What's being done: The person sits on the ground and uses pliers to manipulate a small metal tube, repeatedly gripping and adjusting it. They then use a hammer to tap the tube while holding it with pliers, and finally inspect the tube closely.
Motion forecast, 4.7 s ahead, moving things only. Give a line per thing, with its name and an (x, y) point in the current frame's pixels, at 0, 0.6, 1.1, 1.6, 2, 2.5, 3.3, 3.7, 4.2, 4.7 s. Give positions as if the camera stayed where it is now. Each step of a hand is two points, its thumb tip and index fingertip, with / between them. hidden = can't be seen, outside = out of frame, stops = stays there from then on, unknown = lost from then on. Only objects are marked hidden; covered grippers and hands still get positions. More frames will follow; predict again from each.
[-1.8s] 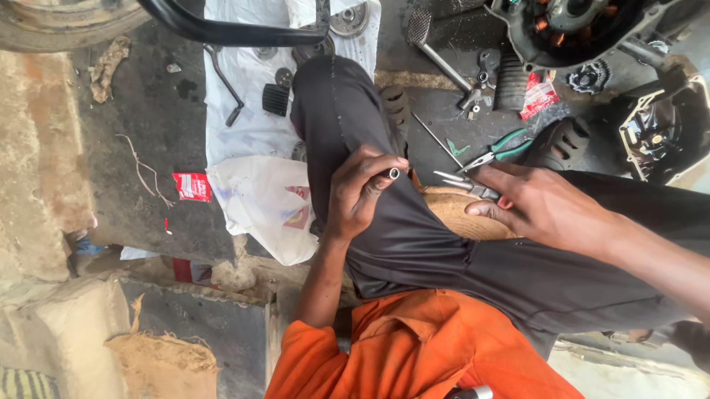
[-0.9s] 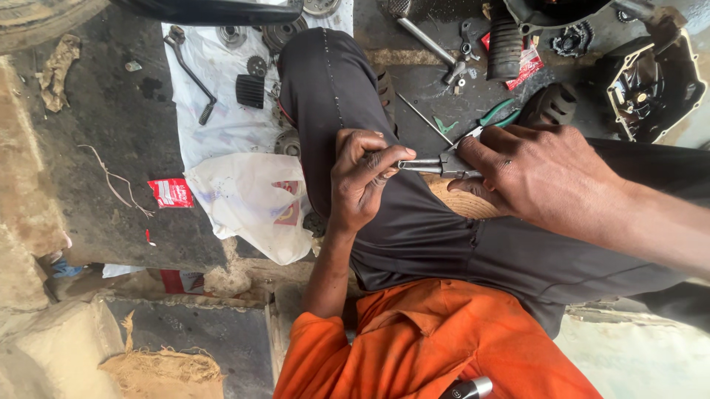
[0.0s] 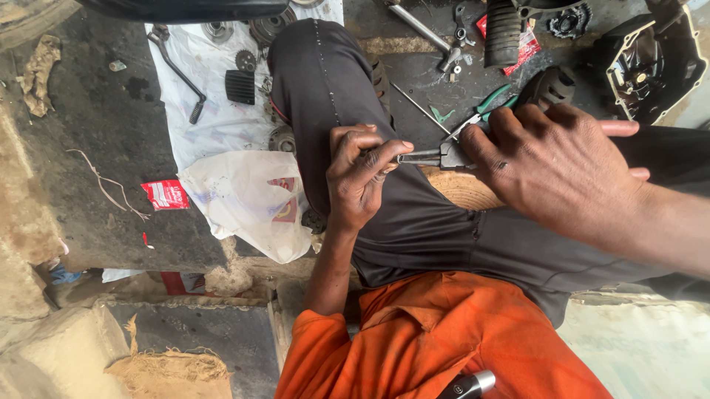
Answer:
red-handled pliers: (455, 156) (451, 158) (445, 158) (480, 174) (487, 157) (482, 170) (388, 151) (413, 161) (476, 210) (410, 164)
small thin metal tube: (398, 158) (397, 156) (391, 159) (405, 139) (403, 126) (380, 110) (376, 115) (362, 110) (361, 115) (355, 121)
left hand: (400, 161)/(407, 143) (400, 159)/(405, 141) (395, 159)/(400, 142) (406, 151)/(411, 127) (406, 134)/(403, 114) (366, 137)/(373, 115) (363, 140)/(364, 122) (353, 136)/(363, 110) (344, 134)/(353, 115) (343, 130)/(350, 113)
right hand: (494, 159)/(485, 122) (509, 169)/(479, 122) (508, 157)/(473, 120) (475, 203)/(493, 198) (483, 178)/(489, 159) (467, 165)/(490, 147) (393, 178)/(406, 164) (409, 175)/(424, 138) (405, 175)/(407, 158) (404, 179)/(419, 165)

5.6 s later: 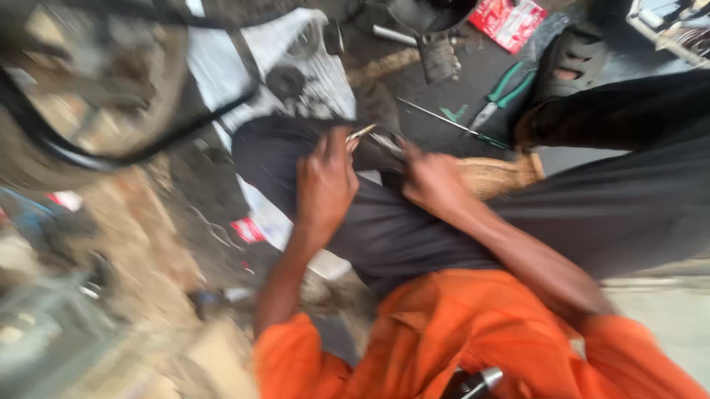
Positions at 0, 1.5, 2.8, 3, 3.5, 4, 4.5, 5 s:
red-handled pliers: (397, 152) (518, 203) (442, 201) (444, 221) (440, 241) (484, 140) (458, 131) (447, 122)
small thin metal tube: (361, 133) (368, 121) (356, 119) (364, 123) (368, 118) (385, 111) (389, 105) (393, 111)
left hand: (344, 155)/(343, 138) (352, 147)/(358, 123) (338, 117)/(345, 112) (343, 110)/(350, 97) (344, 111)/(354, 101) (372, 124)/(383, 102) (384, 122)/(402, 92) (390, 126)/(408, 98)
right hand: (411, 173)/(415, 160) (417, 179)/(422, 150) (446, 221)/(427, 197) (445, 245)/(427, 217) (447, 284)/(422, 272) (486, 164)/(481, 129) (465, 137)/(486, 143) (448, 138)/(494, 133)

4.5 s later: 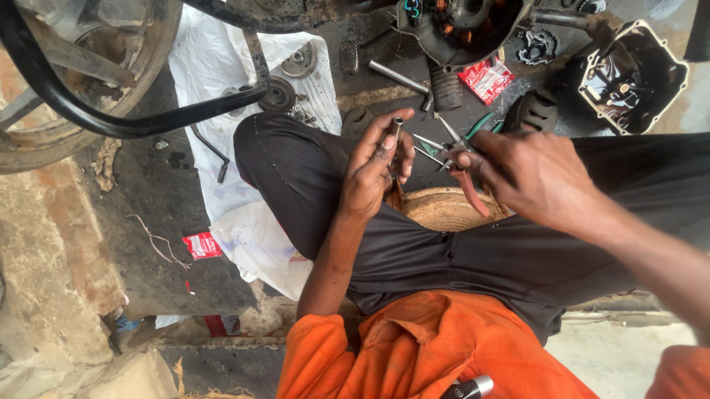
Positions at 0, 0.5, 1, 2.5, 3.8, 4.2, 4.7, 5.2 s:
red-handled pliers: (459, 153) (453, 143) (453, 146) (453, 176) (452, 162) (464, 171) (465, 173) (462, 177)
small thin metal tube: (396, 125) (400, 130) (401, 136) (390, 162) (398, 157) (404, 169) (405, 173) (403, 177)
left hand: (391, 139)/(408, 116) (397, 143)/(414, 121) (398, 146)/(413, 128) (388, 165)/(401, 146) (395, 159)/(405, 146) (397, 170)/(414, 160) (398, 174)/(412, 164) (402, 173)/(411, 168)
right hand: (467, 158)/(480, 166) (455, 156)/(490, 157) (455, 161)/(489, 155) (456, 186)/(475, 182) (485, 166)/(482, 142) (488, 175)/(486, 151) (494, 186)/(485, 157) (488, 192)/(483, 173)

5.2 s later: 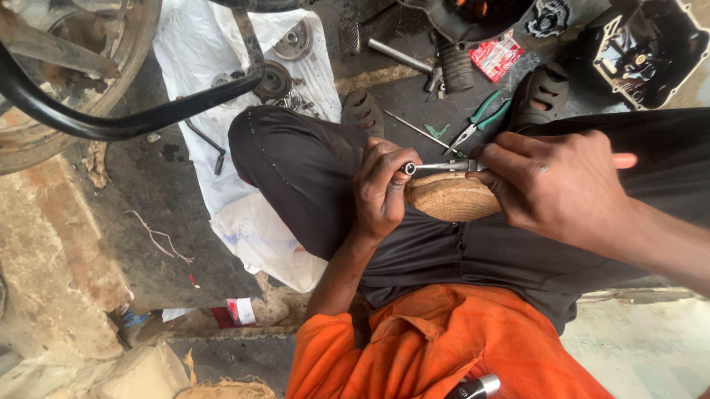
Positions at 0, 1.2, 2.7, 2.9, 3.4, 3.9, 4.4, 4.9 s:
red-handled pliers: (472, 166) (459, 177) (434, 142) (426, 146) (458, 153) (445, 141) (467, 121) (481, 124)
small thin metal tube: (408, 168) (410, 182) (389, 146) (376, 142) (381, 147) (375, 150) (380, 160) (482, 147)
left hand: (408, 164)/(417, 158) (407, 178)/(418, 170) (386, 153)/(404, 151) (377, 147)/(396, 149) (384, 156)/(394, 143) (380, 156)/(386, 141) (396, 154)/(393, 145) (500, 156)/(494, 129)
right hand: (499, 181)/(494, 161) (472, 185)/(470, 171) (446, 148)/(491, 160) (437, 161)/(455, 148) (463, 162)/(478, 165) (456, 160)/(461, 149) (438, 139)/(436, 114) (492, 158)/(508, 113)

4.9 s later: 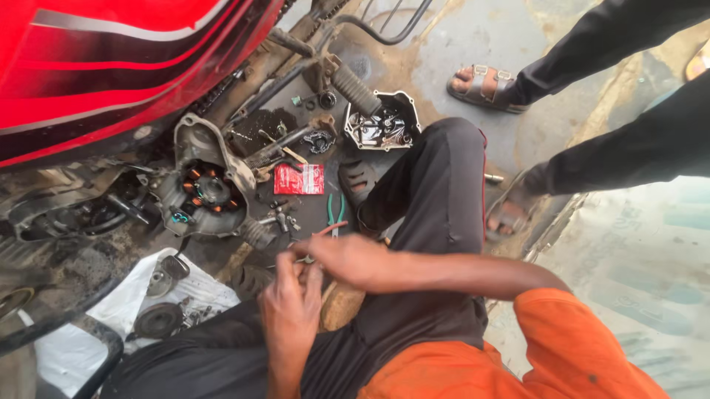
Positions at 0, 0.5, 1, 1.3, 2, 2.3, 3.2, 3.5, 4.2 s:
small thin metal tube: (302, 272) (284, 263) (293, 251) (295, 259) (307, 256) stops
thick metal socket tube: hidden hidden hidden hidden hidden outside (397, 1) outside hidden
left hand: (317, 268)/(300, 255) (294, 254)/(287, 246) (295, 251)/(292, 245) (306, 254)/(303, 249) (315, 251)/(309, 245) (317, 254)/(311, 248) (314, 252)/(310, 247) stops
right hand: (319, 269)/(298, 241) (342, 5)/(341, 5) outside (363, 1)/outside (347, 19)/outside outside outside (335, 13)/outside (353, 9)/(352, 2)

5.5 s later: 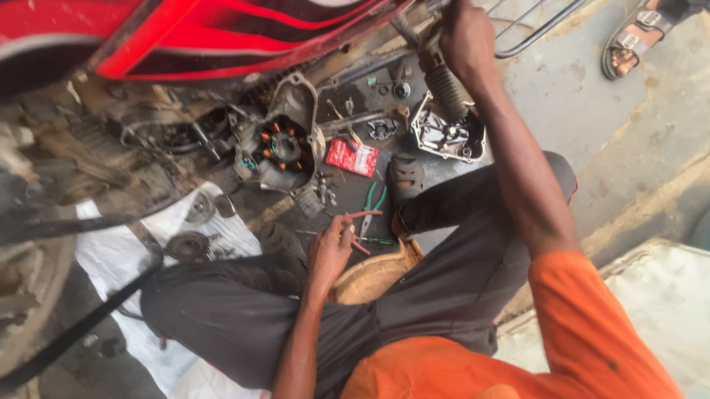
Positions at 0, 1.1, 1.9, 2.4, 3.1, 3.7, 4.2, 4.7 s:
thick metal socket tube: hidden hidden outside (456, 13) (464, 16) (471, 18) (476, 28) (464, 74)
right hand: outside (467, 11)/outside outside/(473, 3) (491, 8)/(475, 15) (499, 24)/(500, 16) (478, 31)/(480, 31) (466, 35)/(476, 45) (456, 75)/(453, 75)

